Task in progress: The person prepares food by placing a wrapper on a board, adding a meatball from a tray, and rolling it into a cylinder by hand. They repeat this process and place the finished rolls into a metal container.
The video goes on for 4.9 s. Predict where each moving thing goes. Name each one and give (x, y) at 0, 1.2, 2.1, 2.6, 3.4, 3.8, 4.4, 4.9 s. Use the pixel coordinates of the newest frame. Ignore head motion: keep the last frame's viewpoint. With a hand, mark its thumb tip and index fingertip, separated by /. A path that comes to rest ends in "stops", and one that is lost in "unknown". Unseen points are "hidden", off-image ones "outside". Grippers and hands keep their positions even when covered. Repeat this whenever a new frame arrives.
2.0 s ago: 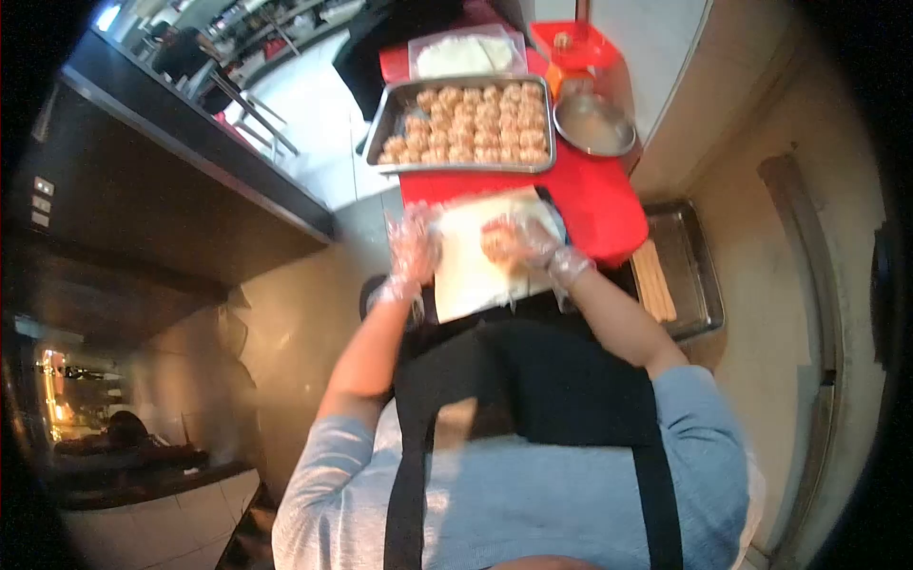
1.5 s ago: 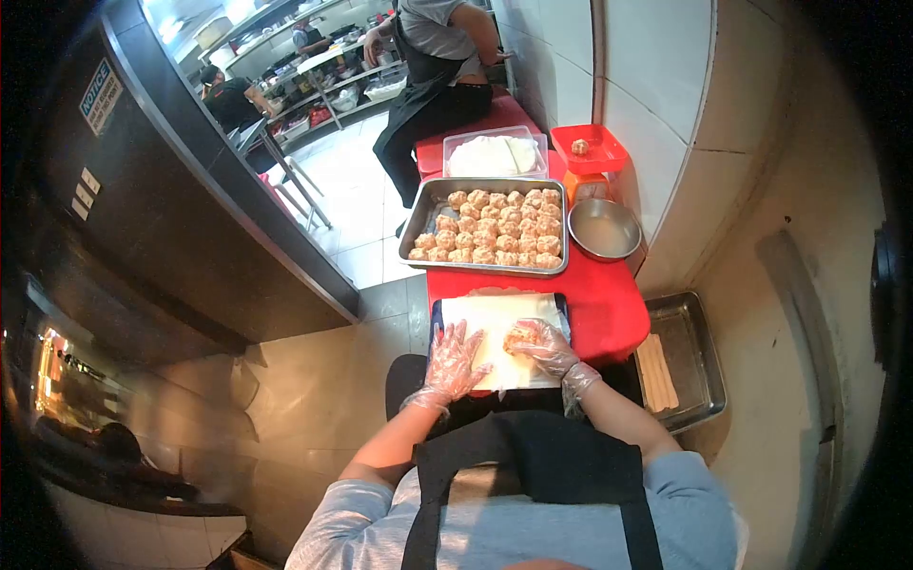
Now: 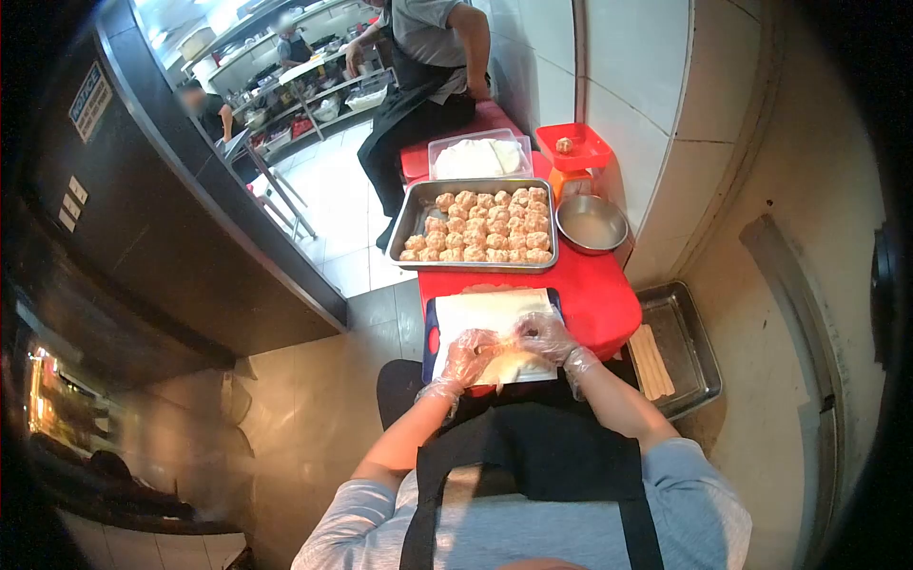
orange-pink meatball filling: (505, 346) hidden (499, 348) (522, 338) (530, 340) stops
left hand: (499, 351)/(492, 343) (497, 351)/(493, 345) (498, 351)/(493, 336) (525, 358)/(516, 321) (532, 345)/(525, 340) (528, 346)/(522, 333) (532, 344)/(530, 329) (527, 355)/(517, 327)
right hand: (518, 344)/(516, 333) (552, 340)/(545, 339) (526, 348)/(517, 327) (534, 347)/(525, 313) (536, 344)/(540, 334) (531, 345)/(531, 333) (543, 340)/(541, 327) (546, 341)/(541, 320)

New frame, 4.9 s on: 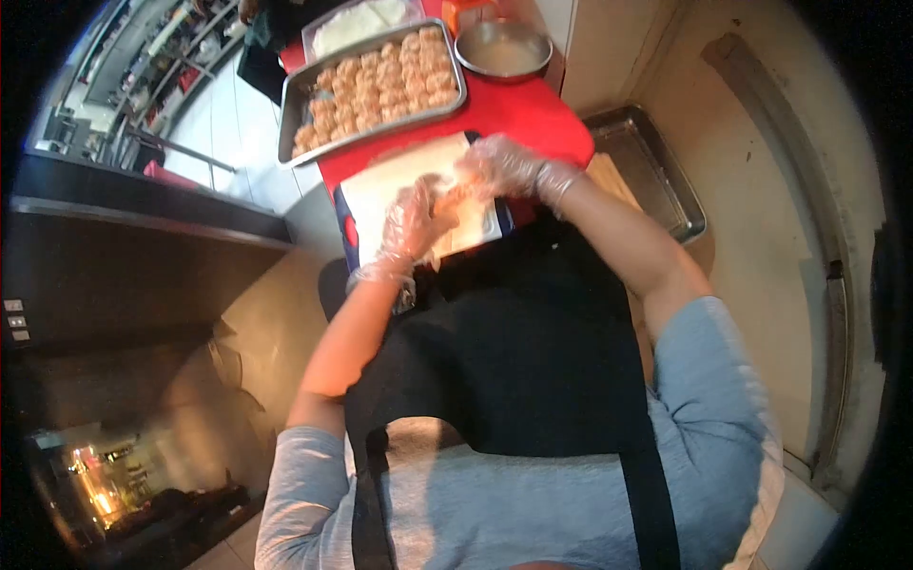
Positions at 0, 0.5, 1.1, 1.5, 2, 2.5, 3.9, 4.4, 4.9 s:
orange-pink meatball filling: (455, 199) (458, 192) (462, 184) (421, 221) (412, 223) (473, 189) (456, 193) stops
left hand: (455, 218)/(435, 187) (455, 206)/(444, 183) (473, 209)/(459, 164) (418, 229)/(405, 205) (404, 232)/(397, 228) (407, 231)/(399, 231) (384, 245)/(375, 234) (378, 243)/(367, 232) (380, 244)/(373, 240)
right hand: (477, 194)/(463, 171) (472, 194)/(465, 179) (476, 182)/(468, 166) (424, 236)/(417, 214) (415, 225)/(419, 215) (418, 218)/(417, 209) (389, 236)/(389, 225) (393, 236)/(393, 225) (385, 238)/(395, 229)

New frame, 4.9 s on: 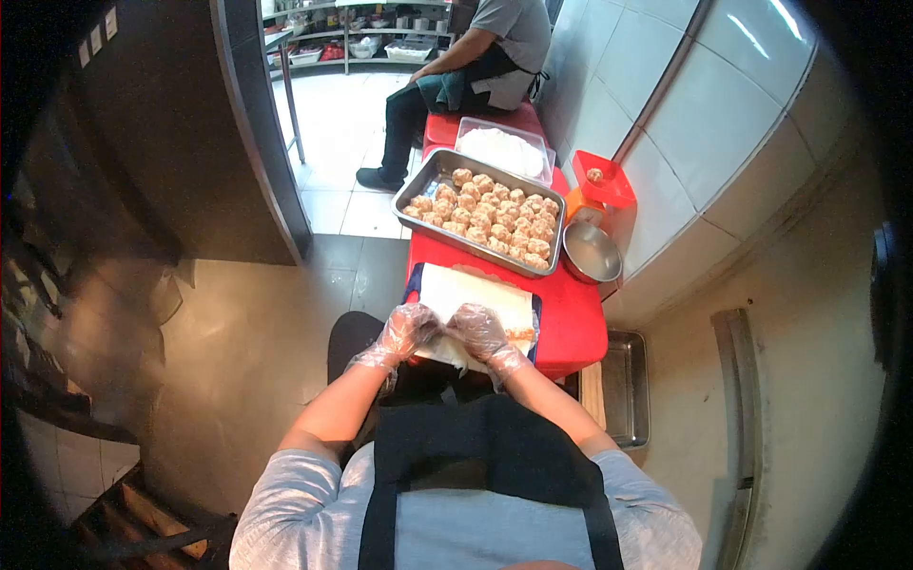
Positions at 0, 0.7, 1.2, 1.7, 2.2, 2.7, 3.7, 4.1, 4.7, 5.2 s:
orange-pink meatball filling: (514, 335) (482, 334) (479, 333) (488, 334) (498, 337) (493, 331) (498, 338) (487, 334) (483, 335) (473, 336)
left hand: (437, 331)/(435, 324) (464, 328)/(463, 327) (471, 334)/(475, 330) (464, 332)/(463, 314) (493, 340)/(496, 324) (493, 339)/(499, 318) (490, 337)/(491, 327) (451, 336)/(450, 319) (481, 343)/(483, 319) (473, 334)/(470, 329)
right hand: (444, 330)/(453, 328) (497, 339)/(501, 333) (486, 340)/(486, 329) (521, 329)/(523, 322) (504, 342)/(503, 329) (505, 339)/(506, 327) (511, 339)/(514, 327) (520, 342)/(523, 331) (496, 338)/(498, 329) (478, 333)/(482, 328)

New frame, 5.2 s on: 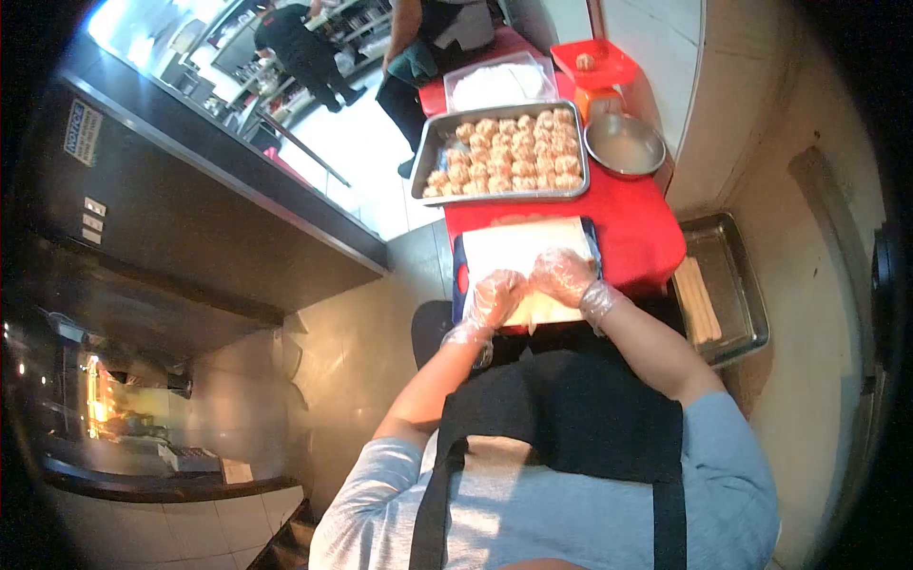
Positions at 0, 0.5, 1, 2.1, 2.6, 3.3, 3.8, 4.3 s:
pale square spring roll wrapper: (524, 261) (524, 261) (524, 261) (524, 261) (530, 267) (525, 255) (518, 263) (543, 245)
left hand: (526, 287)/(520, 282) (537, 284)/(534, 267) (520, 294)/(516, 277) (523, 334)/(516, 301) (513, 286)/(508, 282) (498, 249)/(503, 235) stops
right hand: (531, 283)/(536, 275) (554, 281)/(553, 269) (566, 280)/(568, 270) (607, 263)/(607, 237) (563, 292)/(563, 274) (534, 277)/(535, 263) (518, 288)/(514, 273) (495, 296)/(490, 281)

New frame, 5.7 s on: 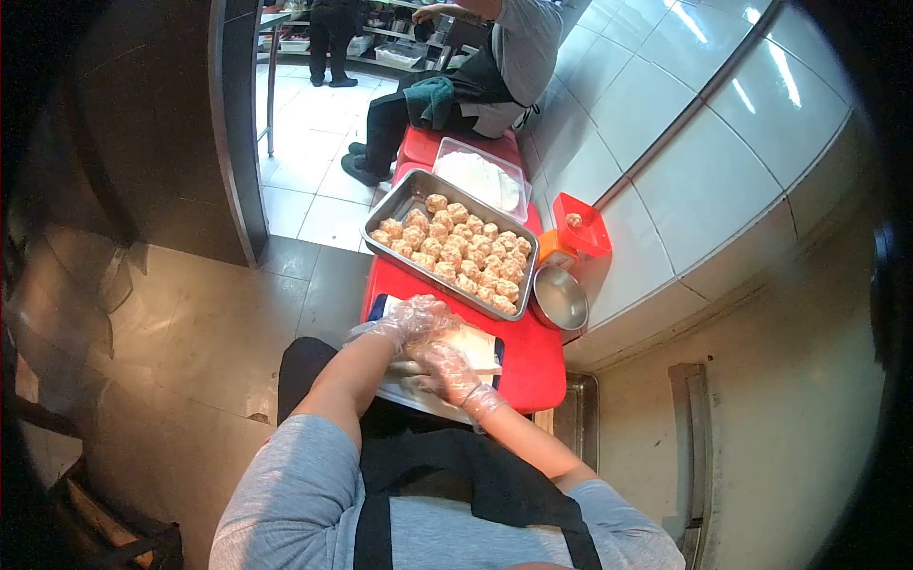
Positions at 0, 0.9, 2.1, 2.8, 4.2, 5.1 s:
pale square spring roll wrapper: (462, 346) (443, 349) (451, 352) (444, 353) (458, 351) (438, 351)
right hand: (416, 378)/(411, 358) (444, 383)/(435, 353) (491, 370)/(493, 334) (474, 380)/(474, 364) (409, 372)/(402, 362) (466, 365)/(468, 348)

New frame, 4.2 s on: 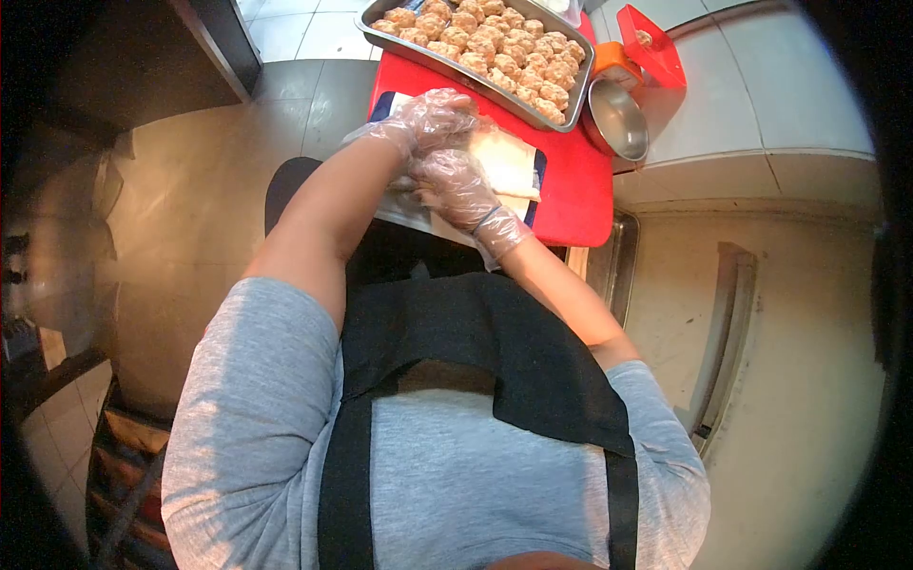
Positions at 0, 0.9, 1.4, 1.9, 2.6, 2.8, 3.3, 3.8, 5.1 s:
pale square spring roll wrapper: (488, 162) (461, 160) (467, 156) (468, 158) (464, 156) (466, 164) (465, 162) (461, 176) (455, 162)
left hand: (457, 140)/(473, 127) (459, 161)/(461, 135) (464, 200)/(456, 183) (455, 200)/(456, 169) (449, 200)/(453, 178) (433, 203)/(440, 181) (437, 196)/(441, 180) (408, 217)/(418, 196) (443, 204)/(449, 192)
right hand: (421, 188)/(412, 176) (498, 180)/(501, 159) (466, 193)/(482, 187) (469, 203)/(473, 191) (476, 199)/(471, 188) (486, 209)/(487, 193) (497, 200)/(499, 187) (483, 231)/(486, 216) (470, 197)/(467, 182)

